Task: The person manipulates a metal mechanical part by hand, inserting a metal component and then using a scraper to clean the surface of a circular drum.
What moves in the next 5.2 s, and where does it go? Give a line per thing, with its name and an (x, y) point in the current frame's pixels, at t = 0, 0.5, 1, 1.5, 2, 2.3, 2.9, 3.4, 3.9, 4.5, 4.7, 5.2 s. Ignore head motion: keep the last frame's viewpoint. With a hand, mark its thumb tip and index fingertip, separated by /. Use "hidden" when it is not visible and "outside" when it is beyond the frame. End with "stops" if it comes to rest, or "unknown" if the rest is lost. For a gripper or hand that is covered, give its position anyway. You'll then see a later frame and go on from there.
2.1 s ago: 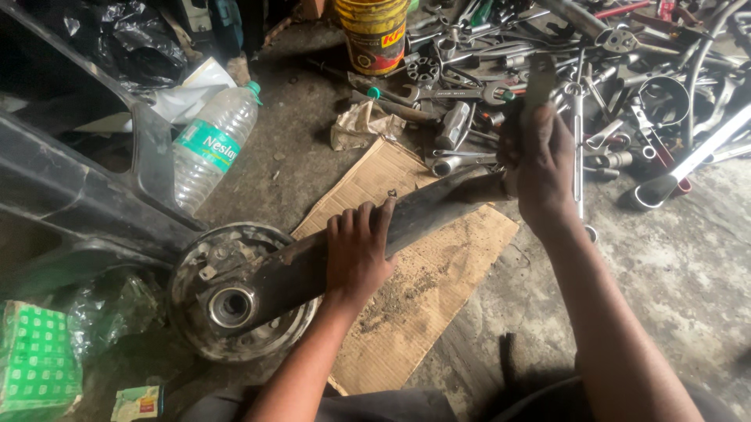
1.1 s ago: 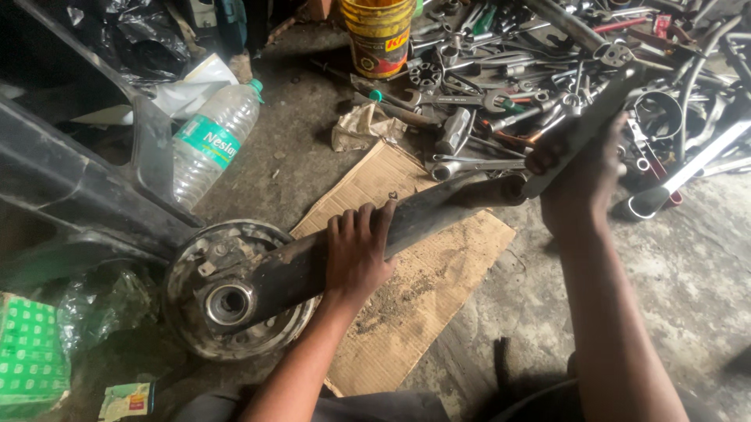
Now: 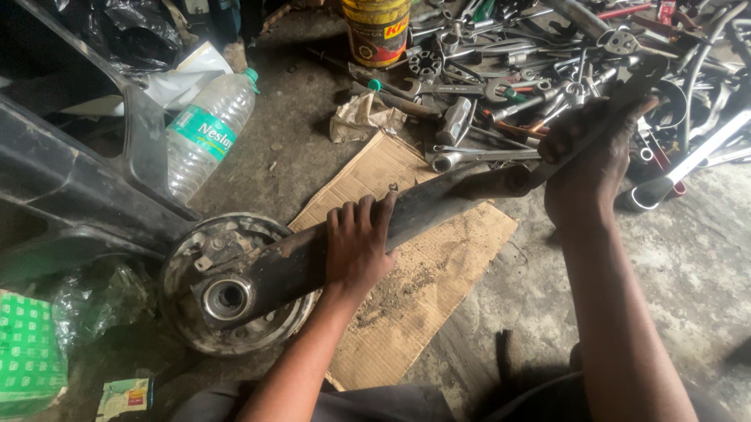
flat steel scraper blade: (596, 127) (572, 161) (561, 237) (521, 272) stops
dark folded sandpaper strip: (503, 353) (503, 353) (503, 353) (497, 349) (480, 190) (511, 160) (512, 165) (493, 181) (507, 172) (525, 177) (531, 171) (540, 166)
right hand: (656, 101)/(594, 137) (629, 148)/(579, 136) (546, 219)/(551, 217) (489, 326)/(494, 322) (517, 204)/(522, 193) (524, 182)/(518, 167) (529, 190)/(521, 154) (509, 224)/(501, 173) (518, 227)/(516, 170) (523, 191)/(521, 151) (531, 192)/(527, 160) (530, 212)/(544, 164)

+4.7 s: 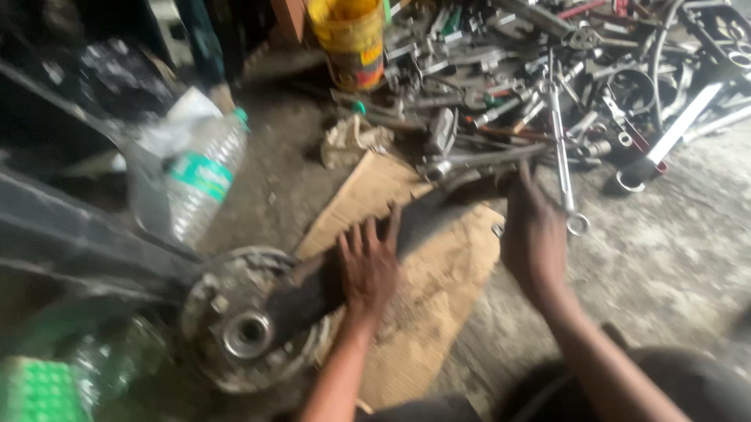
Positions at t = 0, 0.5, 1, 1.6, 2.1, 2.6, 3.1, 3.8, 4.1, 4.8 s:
black metal suspension arm with round brake drum plate: (323, 287) (323, 284) (324, 282) (324, 285) (331, 271) (331, 279) (344, 277) (360, 272) (375, 270) (378, 256)
dark folded sandpaper strip: (519, 176) (526, 168) (457, 207) (417, 233) (467, 204) (524, 183) (501, 168) (540, 205) hidden hidden
left hand: (401, 264)/(394, 201) (405, 267)/(392, 201) (391, 258)/(394, 202) (389, 256)/(381, 213) (399, 255)/(380, 215) (193, 275)/(168, 304) (222, 269)/(191, 299) (219, 258)/(206, 288) (237, 254)/(220, 280) (259, 248)/(238, 279)
right hand: (523, 191)/(514, 162) (525, 209)/(531, 163) (468, 237)/(457, 210) (450, 252)/(428, 229) (467, 198)/(459, 190) (531, 179)/(530, 161) (542, 166)/(529, 156) (574, 211)/(555, 196) (593, 172)/(580, 157) (585, 157)/(578, 143)

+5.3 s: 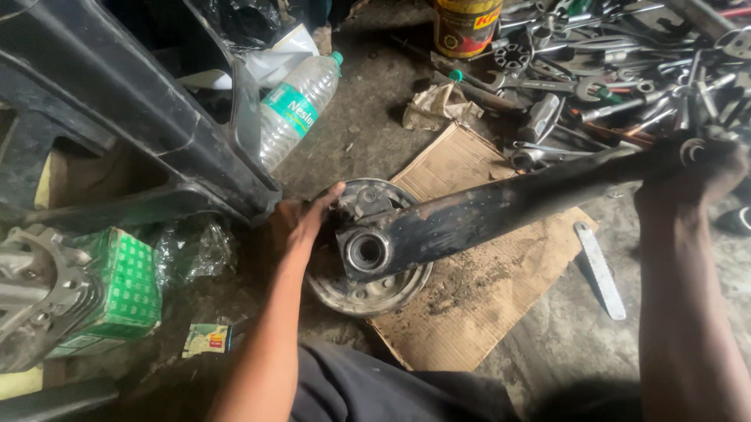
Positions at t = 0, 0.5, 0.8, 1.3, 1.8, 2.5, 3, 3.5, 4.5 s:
black metal suspension arm with round brake drum plate: (455, 224) (490, 192) (535, 187) (519, 176) (517, 162) (522, 173) (512, 167) (519, 164) (519, 164)
dark folded sandpaper strip: hidden hidden hidden hidden (514, 244) (496, 250) (480, 246) (481, 252) (435, 249)
left hand: (339, 188)/(312, 210) (363, 184)/(347, 202) (417, 172)/(391, 194) (399, 167)/(372, 191) (382, 183)/(377, 188) (411, 147)/(397, 169) (397, 210)/(370, 178) (392, 197)/(392, 199) (393, 192)/(393, 193)
right hand: (718, 134)/(702, 124) (737, 25)/(720, 36) (682, 58)/(672, 68) (533, 263)/(539, 263) (519, 246)/(526, 248) (505, 262)/(483, 240) (490, 251)/(483, 252) (524, 228)/(529, 221) (451, 247)/(437, 248)

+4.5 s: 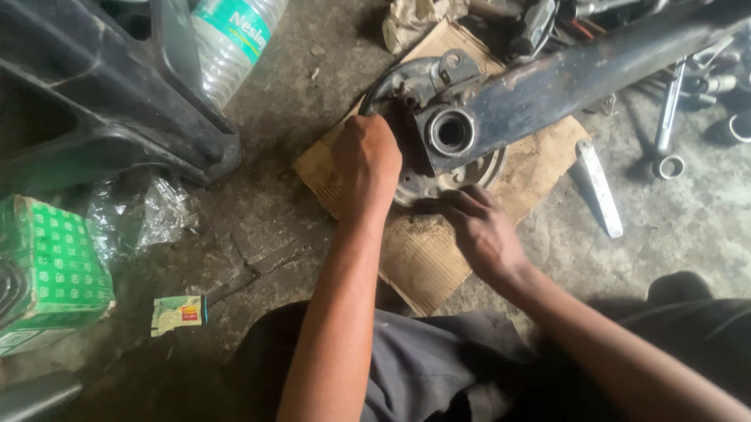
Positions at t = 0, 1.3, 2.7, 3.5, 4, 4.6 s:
flat steel scraper blade: (600, 189) (600, 189) (600, 189) (600, 189) (600, 189) (554, 158)
dark folded sandpaper strip: (429, 206) (473, 188) (425, 221) (425, 214) (494, 251) (494, 251)
left hand: (377, 140)/(376, 141) (381, 143)/(374, 139) (364, 109)/(369, 114) (366, 111)/(370, 115) (366, 110)/(373, 115) (366, 117)/(369, 118)
right hand: (449, 203)/(432, 204) (495, 187)/(479, 186) (448, 239)/(410, 202) (460, 227)/(415, 206) (586, 193)/(586, 188) (537, 180)/(537, 172)

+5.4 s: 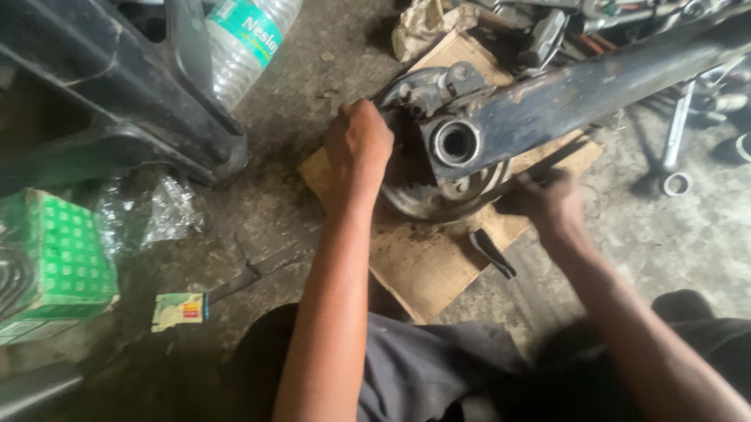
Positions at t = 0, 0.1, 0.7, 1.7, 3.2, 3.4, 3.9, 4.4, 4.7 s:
flat steel scraper blade: (534, 171) (519, 185) (542, 161) (565, 152) (510, 202) (501, 210) stops
right hand: (522, 170)/(514, 178) (508, 191)/(502, 194) (524, 177)/(519, 166) (520, 185)/(527, 172) (498, 216)/(480, 200) (495, 225)/(477, 208) (480, 219)/(467, 205) (491, 220)/(479, 209) (485, 222)/(478, 215)

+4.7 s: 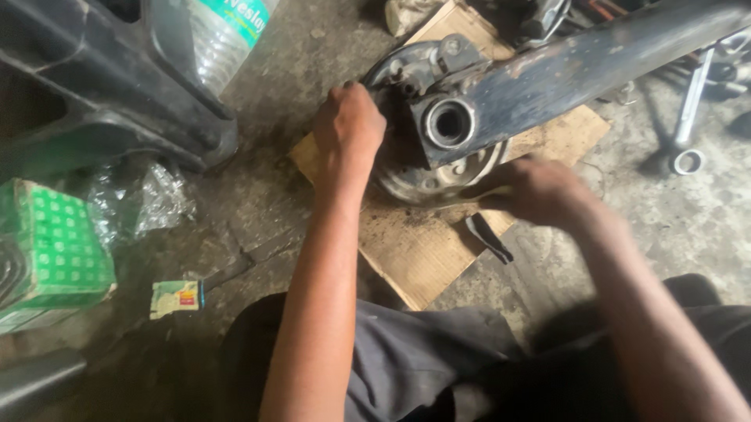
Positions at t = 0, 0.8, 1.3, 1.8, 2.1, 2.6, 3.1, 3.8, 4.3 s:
black metal suspension arm with round brake drum plate: (526, 91) (521, 91) (519, 94) (511, 90) (512, 97) (517, 95) (511, 92) (509, 94) (509, 99)
flat steel scraper blade: (493, 193) (486, 196) (486, 196) (461, 197) (469, 197) (467, 198) (481, 189) (474, 193) (449, 199)
right hand: (479, 208)/(473, 201) (475, 208)/(462, 200) (474, 210)/(467, 203) (444, 205)/(436, 199) (457, 207)/(454, 198) (458, 206)/(440, 193) (467, 201)/(454, 188) (465, 202)/(449, 188) (453, 200)/(454, 199)

